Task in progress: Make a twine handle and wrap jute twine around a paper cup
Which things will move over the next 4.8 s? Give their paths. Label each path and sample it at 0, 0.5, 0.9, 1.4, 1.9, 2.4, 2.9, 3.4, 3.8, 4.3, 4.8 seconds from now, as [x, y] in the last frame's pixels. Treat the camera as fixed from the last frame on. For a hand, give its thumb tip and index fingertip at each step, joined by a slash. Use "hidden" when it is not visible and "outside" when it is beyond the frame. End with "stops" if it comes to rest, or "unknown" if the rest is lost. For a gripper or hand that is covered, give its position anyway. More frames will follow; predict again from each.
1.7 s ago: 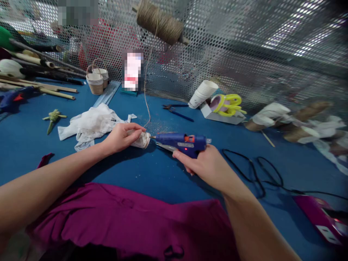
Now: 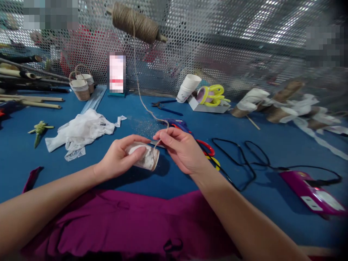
white printed paper cup: [145, 157] [145, 158] [145, 158] [145, 158] [145, 155] [144, 155] [139, 145] [139, 145] [139, 141] [142, 140] [144, 142]
jute twine strand: [147, 110] [145, 111] [145, 110] [143, 110] [143, 109] [141, 109] [132, 106] [133, 107] [134, 106] stops
left hand: [145, 149]/[149, 144] [146, 150]/[150, 146] [146, 151]/[150, 148] [145, 151]/[150, 150] [143, 151]/[150, 150] [142, 147]/[147, 145] [137, 137]/[141, 136] [138, 139]/[143, 136] [141, 148]/[148, 140] [144, 148]/[143, 126] [143, 149]/[148, 137]
right hand: [159, 133]/[160, 137] [157, 132]/[158, 135] [156, 132]/[156, 135] [154, 134]/[155, 138] [151, 136]/[153, 140] [150, 137]/[152, 142] [152, 146]/[153, 147] [151, 149]/[153, 150] [153, 145]/[155, 146] [156, 145]/[159, 148] [161, 136]/[160, 144]

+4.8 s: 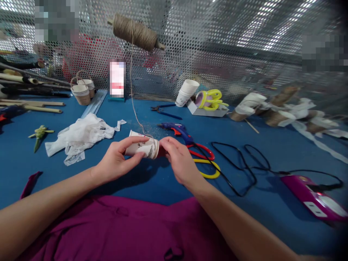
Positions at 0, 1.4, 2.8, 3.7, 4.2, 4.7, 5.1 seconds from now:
blue hot glue gun: [179, 129] [179, 129] [179, 129] [179, 129] [182, 127] [177, 137] [174, 143]
white printed paper cup: [144, 146] [143, 154] [142, 154] [141, 151] [138, 150] [133, 151] [133, 151]
left hand: [142, 154]/[148, 141] [142, 159]/[147, 150] [143, 157]/[148, 147] [142, 153]/[146, 143] [139, 141]/[143, 142] [137, 139]/[135, 144] [137, 140]/[135, 145]
right hand: [160, 140]/[160, 149] [175, 124]/[172, 130] [165, 129]/[165, 135] [198, 124]/[196, 128] [182, 131]/[183, 129] [172, 143]/[170, 146] [169, 150]/[174, 156]

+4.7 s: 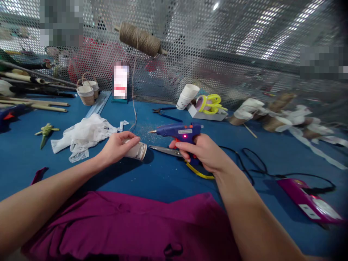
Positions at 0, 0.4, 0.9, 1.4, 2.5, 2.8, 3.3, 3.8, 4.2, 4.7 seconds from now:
blue hot glue gun: [182, 133] [179, 139] [178, 143] [177, 144] [176, 145] [176, 145] [176, 148] [176, 145] stops
right hand: [173, 143]/[171, 147] [171, 150]/[175, 156] [169, 154]/[179, 159] [168, 155]/[175, 157] [169, 155]/[179, 159] [169, 155]/[177, 159] [169, 157]/[179, 160] [169, 155]/[179, 159] [169, 154]/[183, 160] [169, 155]/[186, 162]

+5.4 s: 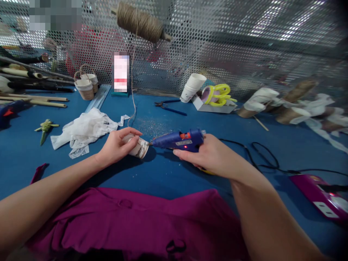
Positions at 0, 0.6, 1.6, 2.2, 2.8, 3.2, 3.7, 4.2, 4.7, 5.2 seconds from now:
blue hot glue gun: [183, 140] [183, 140] [182, 138] [182, 140] [182, 139] [182, 143] [183, 141] [180, 137] [192, 122] [190, 124]
right hand: [172, 151]/[187, 156] [172, 151]/[189, 157] [172, 149]/[190, 156] [173, 151]/[186, 157] [172, 149]/[184, 155] [173, 153]/[183, 159] [173, 151]/[178, 155] [171, 147]/[188, 155] [186, 124]/[189, 129] [190, 121]/[195, 123]

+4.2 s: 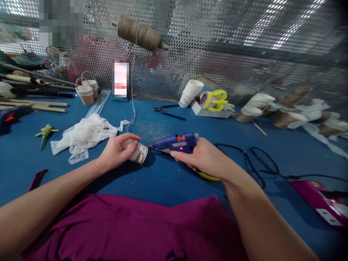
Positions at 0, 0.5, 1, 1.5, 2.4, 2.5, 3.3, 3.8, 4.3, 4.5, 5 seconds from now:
blue hot glue gun: [178, 143] [190, 128] [188, 130] [191, 131] stops
white printed paper cup: [137, 152] [137, 151] [138, 149] [146, 166] [146, 162] [147, 163] [146, 162] [144, 162] [142, 158] [141, 157] [138, 150]
jute twine strand: [134, 112] [135, 112] [133, 111] [142, 113] [153, 109] [153, 108] [152, 109] [151, 111] [148, 112] [147, 111] [141, 113]
left hand: [136, 143]/[140, 142] [137, 143]/[140, 141] [139, 145]/[141, 137] [152, 175]/[159, 173] [150, 153]/[146, 149] [150, 154]/[146, 150] [147, 156]/[146, 150] [146, 156]/[145, 151] [144, 151]/[141, 147] [144, 150]/[141, 145] [139, 138]/[136, 136]
right hand: [170, 153]/[187, 161] [185, 129]/[187, 134] [189, 126]/[193, 128] [149, 146]/[138, 146] [168, 130]/[165, 133] [167, 131]/[164, 134] [162, 133]/[161, 139] [158, 137]/[157, 142] [153, 141]/[153, 146] [151, 141]/[150, 147] [155, 136]/[155, 138]

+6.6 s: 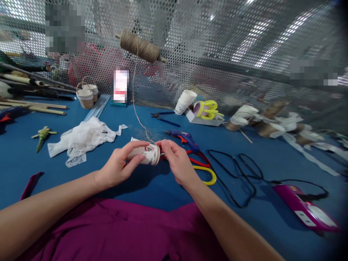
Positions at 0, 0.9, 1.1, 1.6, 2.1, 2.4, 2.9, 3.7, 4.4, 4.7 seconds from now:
blue hot glue gun: [185, 137] [185, 137] [185, 137] [185, 137] [185, 137] [185, 137] [190, 123] [181, 150] [176, 153] [176, 153]
white printed paper cup: [145, 153] [142, 153] [144, 157] [147, 161] [146, 161] [144, 159] [141, 155] [138, 155] stops
left hand: [142, 157]/[148, 145] [141, 147]/[146, 141] [144, 154]/[150, 145] [144, 159]/[150, 151] [141, 154]/[144, 151] [139, 153]/[144, 150] [139, 148]/[140, 147] [134, 149]/[136, 147] stops
right hand: [162, 140]/[155, 145] [154, 156]/[152, 147] [161, 147]/[151, 146] [163, 144]/[145, 147] [184, 132]/[177, 135] [190, 135]/[187, 133] [181, 135]/[183, 137] [170, 159]/[169, 157] [166, 162]/[165, 160] [169, 161]/[168, 163]

